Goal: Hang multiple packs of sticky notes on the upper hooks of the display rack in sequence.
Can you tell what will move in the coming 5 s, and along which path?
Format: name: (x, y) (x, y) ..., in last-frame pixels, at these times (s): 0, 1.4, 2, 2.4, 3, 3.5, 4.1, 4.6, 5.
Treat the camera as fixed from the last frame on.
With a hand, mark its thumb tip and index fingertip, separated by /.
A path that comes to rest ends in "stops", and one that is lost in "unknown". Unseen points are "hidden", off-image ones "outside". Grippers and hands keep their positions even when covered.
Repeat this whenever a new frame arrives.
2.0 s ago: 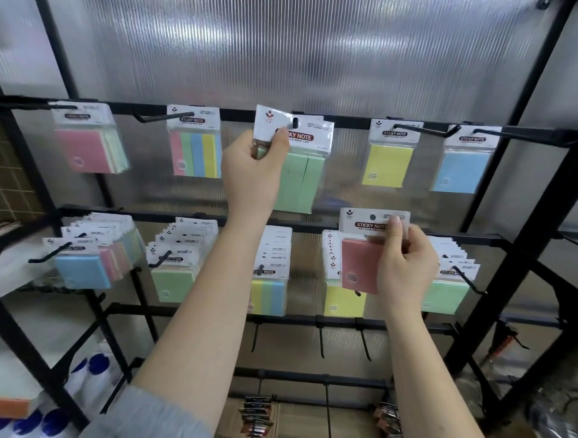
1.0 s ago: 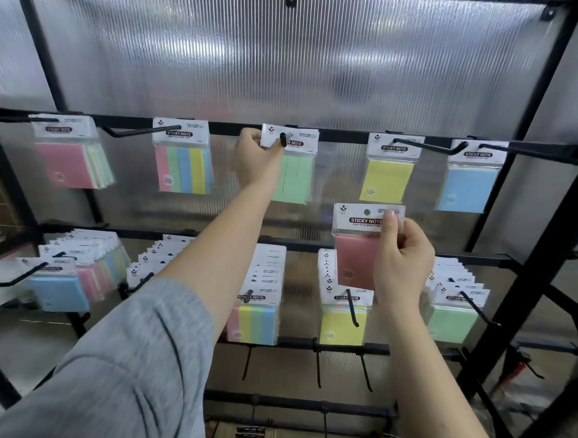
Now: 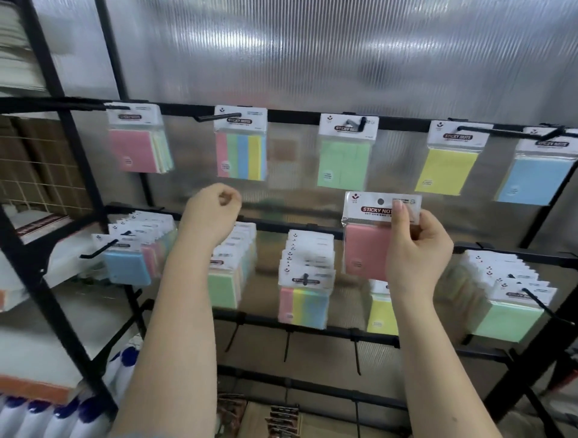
pink sticky note pack: (376, 237) (66, 141) (53, 140) (97, 140) (134, 138) stops
blue sticky note pack: (124, 261) (124, 261) (124, 261) (124, 261) (124, 261) (124, 261) (129, 264) (116, 270) (80, 286)
left hand: (237, 192)/(242, 195) (81, 236)/(93, 226) (87, 238)/(99, 229) (92, 235)/(103, 228) (102, 228)/(113, 220) (96, 237)/(105, 230) (118, 251)/(128, 249) (101, 248)/(112, 262) (63, 251)/(80, 259)
right hand: (401, 200)/(404, 240) (53, 103)/(58, 118) (44, 93)/(43, 110) (92, 101)/(93, 119) (144, 112)/(145, 118) (142, 142)/(148, 144) (205, 239)/(203, 247) (237, 262)/(244, 259) (233, 261)/(248, 258)

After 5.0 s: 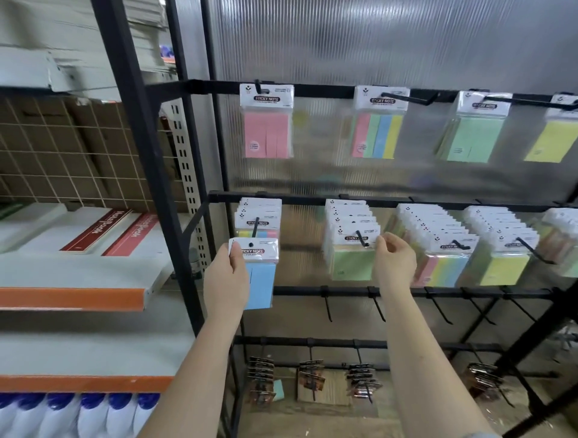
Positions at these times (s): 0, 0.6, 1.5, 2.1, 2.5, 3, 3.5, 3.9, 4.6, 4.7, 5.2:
blue sticky note pack: (256, 274) (250, 260) (276, 253) (424, 256) (482, 259) (451, 222) (441, 217) (437, 212) (441, 197) (444, 195) (479, 195)
green sticky note pack: (353, 256) (356, 267) (430, 298) outside outside outside outside (569, 148) (480, 132) stops
left hand: (239, 242)/(244, 248) (230, 228)/(235, 239) (257, 213)/(262, 230) (403, 212)/(402, 244) (457, 216)/(461, 249) (428, 183)/(433, 215) (421, 179)/(421, 209) (418, 175)/(420, 203) (430, 160)/(422, 183) (433, 158)/(425, 181) (460, 157)/(458, 187)
right hand: (381, 236)/(384, 233) (379, 240)/(373, 256) (483, 262)/(462, 292) outside outside outside outside outside (511, 102)/(502, 112) (505, 101)/(500, 111) (548, 121)/(531, 125)

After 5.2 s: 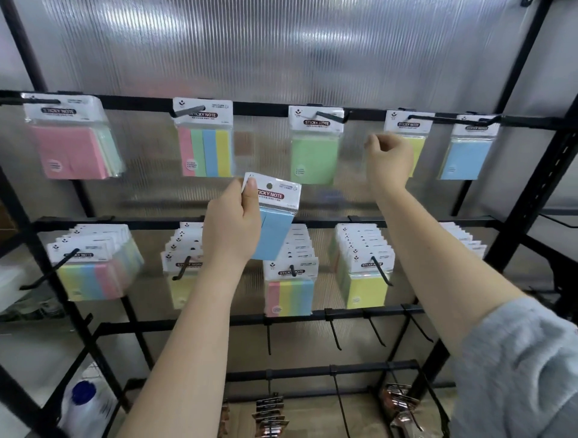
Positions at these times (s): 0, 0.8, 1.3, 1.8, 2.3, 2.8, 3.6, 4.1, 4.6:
blue sticky note pack: (272, 218) (493, 236) (520, 196) (563, 165) (563, 167) (548, 164) (471, 147) (476, 147) (476, 147)
green sticky note pack: (460, 270) (460, 270) (460, 270) (460, 270) (460, 270) (460, 270) (460, 270) (458, 273) (492, 293)
left hand: (250, 176)/(246, 210) (467, 197)/(475, 231) (526, 155)/(506, 181) outside/(558, 146) outside/(559, 143) (564, 123)/(544, 145) (472, 123)/(453, 127) (460, 142)/(448, 152) (442, 179)/(434, 197)
right hand: (374, 137)/(365, 140) (503, 221)/(498, 239) (487, 246)/(473, 240) (477, 255)/(465, 251) (473, 255)/(466, 252) (470, 254)/(464, 251) (469, 251)/(473, 249) (471, 259)/(480, 265) (506, 261)/(501, 280)

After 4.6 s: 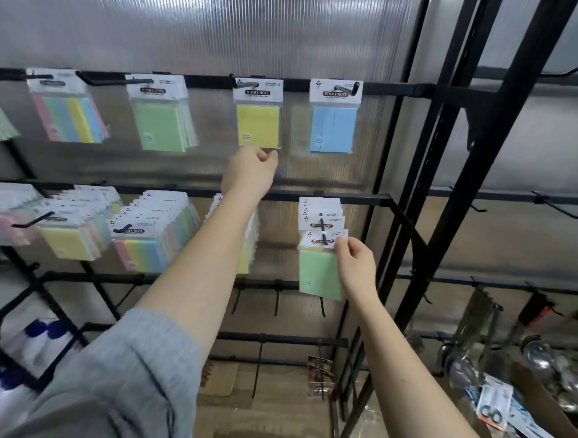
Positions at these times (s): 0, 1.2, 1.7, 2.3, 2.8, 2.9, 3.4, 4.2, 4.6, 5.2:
green sticky note pack: (322, 266) (297, 247) (307, 251) (303, 248) (319, 247) (320, 246) (316, 244) (313, 236) (317, 223) (305, 223)
yellow sticky note pack: (244, 256) (226, 252) (226, 262) (193, 268) (222, 197) (221, 175) (222, 117) (234, 125) (253, 115) (257, 115)
left hand: (272, 148)/(271, 167) (213, 248)/(212, 247) (211, 244)/(224, 251) (193, 233)/(200, 249) (216, 161)/(219, 187) (217, 140)/(215, 166) (217, 75)/(206, 114) (227, 82)/(209, 117) (245, 85)/(228, 102) (237, 91)/(224, 97)
right hand: (342, 235)/(332, 254) (331, 216)/(318, 241) (344, 220)/(328, 243) (339, 220)/(318, 239) (352, 217)/(337, 238) (354, 216)/(338, 237) (351, 213)/(333, 231) (345, 206)/(330, 226) (346, 191)/(330, 209) (333, 190)/(323, 216)

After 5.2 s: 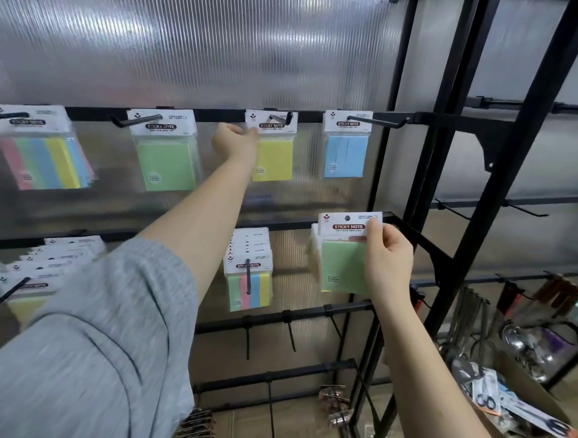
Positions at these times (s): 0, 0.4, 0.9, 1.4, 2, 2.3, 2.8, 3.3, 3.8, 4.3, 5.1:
green sticky note pack: (347, 253) (298, 271) (201, 250) (113, 164) (141, 166) (157, 154) (165, 151) (151, 151) stops
multicolor striped sticky note pack: (144, 308) (144, 308) (144, 308) (144, 308) (144, 308) (144, 308) (144, 308) (144, 308) (144, 308) (137, 309) (127, 314)
left hand: (251, 123)/(242, 131) (201, 157)/(209, 164) (54, 273)/(77, 272) (57, 280)/(72, 272) (71, 270)/(86, 264) (84, 257)/(95, 248) (84, 243)/(93, 235) (55, 227)/(70, 221) (6, 257)/(34, 252) (11, 274)/(37, 268) outside/(17, 274)
right hand: (376, 217)/(364, 243) (315, 232)/(313, 256) (216, 205)/(211, 223) (116, 104)/(118, 130) (143, 116)/(149, 145) (163, 115)/(164, 127) (175, 114)/(184, 122) (183, 135)/(183, 139) (190, 258)/(184, 260) (170, 283)/(178, 279) (159, 283)/(157, 298)

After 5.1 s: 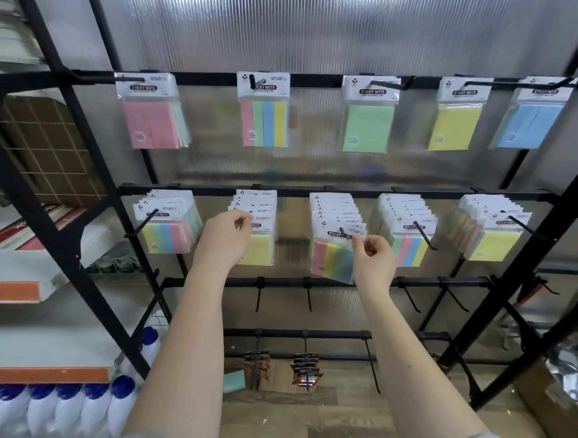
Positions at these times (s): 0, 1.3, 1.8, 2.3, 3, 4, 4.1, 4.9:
multicolor striped sticky note pack: (336, 255) (348, 232) (342, 213) (322, 201) (214, 110) (242, 112) (244, 111) (240, 108)
yellow sticky note pack: (256, 246) (259, 241) (240, 265) (211, 244) (149, 191) (170, 179) (171, 178) (223, 178)
left hand: (242, 216)/(251, 214) (238, 231)/(247, 235) (218, 232)/(221, 256) (178, 214)/(188, 238) (122, 158)/(134, 179) (146, 147)/(158, 168) (150, 145)/(163, 165) (212, 148)/(207, 174)
right hand: (355, 233)/(355, 245) (382, 201)/(371, 223) (363, 181)/(356, 189) (331, 171)/(330, 176) (272, 73)/(269, 85) (264, 90)/(276, 91) (266, 89)/(283, 88) (351, 160)/(342, 167)

